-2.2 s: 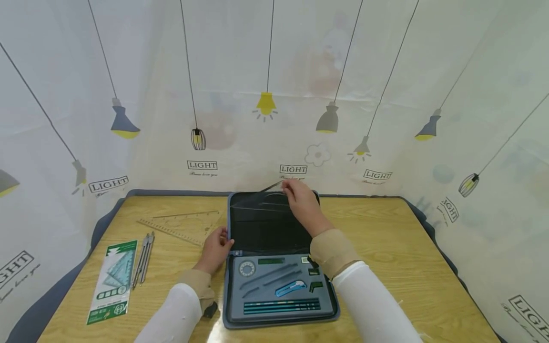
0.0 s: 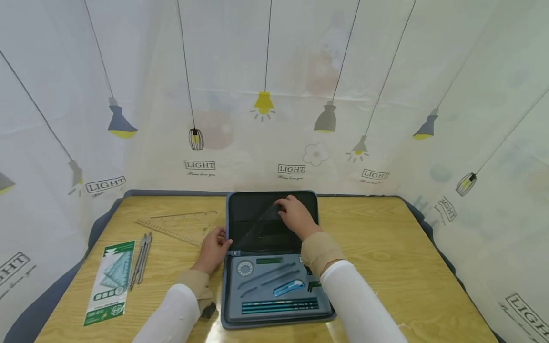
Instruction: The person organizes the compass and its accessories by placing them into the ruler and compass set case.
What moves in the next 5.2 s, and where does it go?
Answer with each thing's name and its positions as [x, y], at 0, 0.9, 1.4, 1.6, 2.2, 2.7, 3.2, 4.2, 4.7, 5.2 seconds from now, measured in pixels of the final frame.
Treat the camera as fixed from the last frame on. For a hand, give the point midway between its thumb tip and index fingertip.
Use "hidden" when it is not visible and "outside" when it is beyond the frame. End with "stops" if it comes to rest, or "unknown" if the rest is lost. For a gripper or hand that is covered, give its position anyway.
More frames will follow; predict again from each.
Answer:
silver metal compass: [144, 257] [144, 257] [144, 257] [144, 257] [144, 257] [144, 257] [149, 247] [160, 251] [169, 253] [208, 247]
left hand: [233, 231] [233, 231] [233, 231] [233, 232] [213, 233] [148, 256] [151, 259] [163, 255] [173, 255] [213, 246]
right hand: [277, 206] [318, 203] [316, 226] stops

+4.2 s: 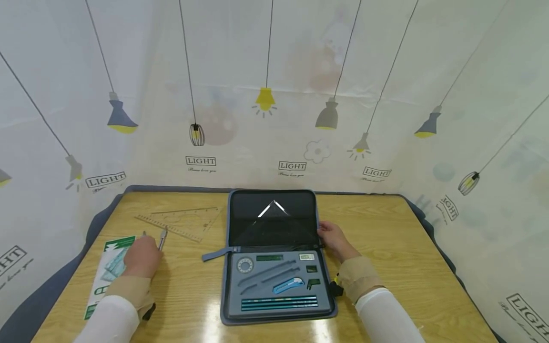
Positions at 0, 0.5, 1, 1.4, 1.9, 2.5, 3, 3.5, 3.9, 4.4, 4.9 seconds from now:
silver metal compass: [160, 247] [169, 248] [208, 243] [248, 255] [274, 277] stops
left hand: [163, 251] [173, 251] [213, 242] [248, 256] [271, 276] [273, 275] [271, 273] [273, 272] [272, 274] [241, 253] [168, 242]

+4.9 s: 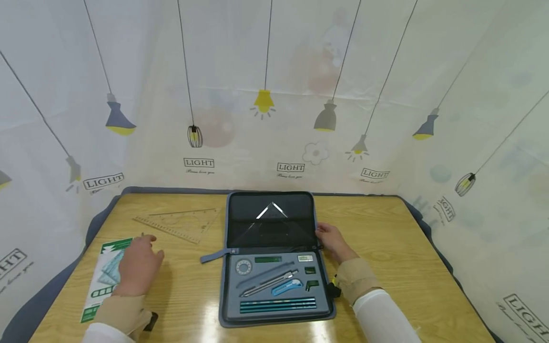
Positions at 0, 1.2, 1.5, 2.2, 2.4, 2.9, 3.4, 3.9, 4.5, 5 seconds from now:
silver metal divider compass: hidden [152, 256] [156, 258] [200, 240] [224, 242] [263, 265] [267, 272] stops
left hand: [167, 244] [152, 262] [158, 264] [204, 242] [224, 245] [260, 266] [264, 272] [264, 272] [261, 271] [248, 258]

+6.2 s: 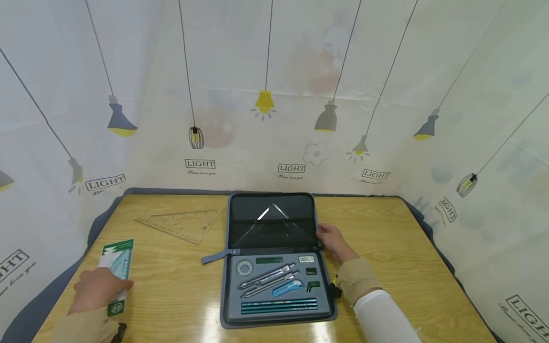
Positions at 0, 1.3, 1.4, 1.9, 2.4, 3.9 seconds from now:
green and white ruler set packet: [114, 271] [114, 273] [116, 272] [121, 264] [140, 245] [280, 212]
left hand: [127, 277] [117, 271] [116, 270] [116, 256] [136, 238] [272, 206]

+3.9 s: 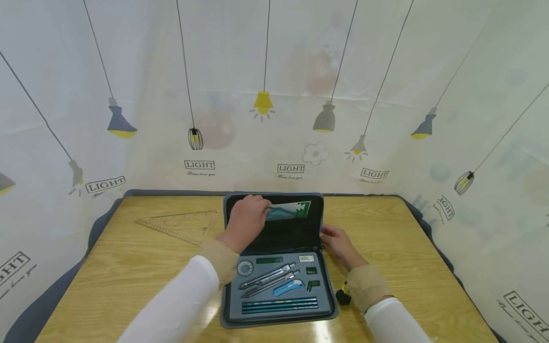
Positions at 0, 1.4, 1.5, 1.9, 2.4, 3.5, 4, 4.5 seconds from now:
green and white ruler set packet: [280, 212] [281, 232] [281, 232] [279, 232] [273, 230] stops
long clear 30-60 set square: [184, 225] [184, 225] [184, 225] [184, 225] [184, 225] [178, 238] [181, 239] [183, 237]
left hand: [271, 206] [275, 220] [274, 221] [271, 221] [244, 219] [208, 240] [181, 244] [175, 245]

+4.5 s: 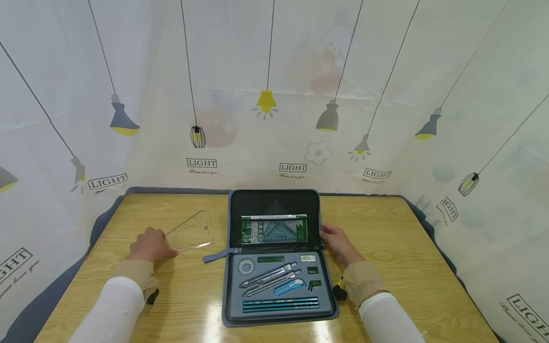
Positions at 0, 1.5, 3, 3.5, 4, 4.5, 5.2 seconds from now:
long clear 30-60 set square: [184, 235] [186, 195] [274, 172] [276, 177] [281, 199] [283, 204] [287, 206]
left hand: [176, 243] [179, 209] [257, 186] [258, 190] [266, 196] [266, 201] [268, 204]

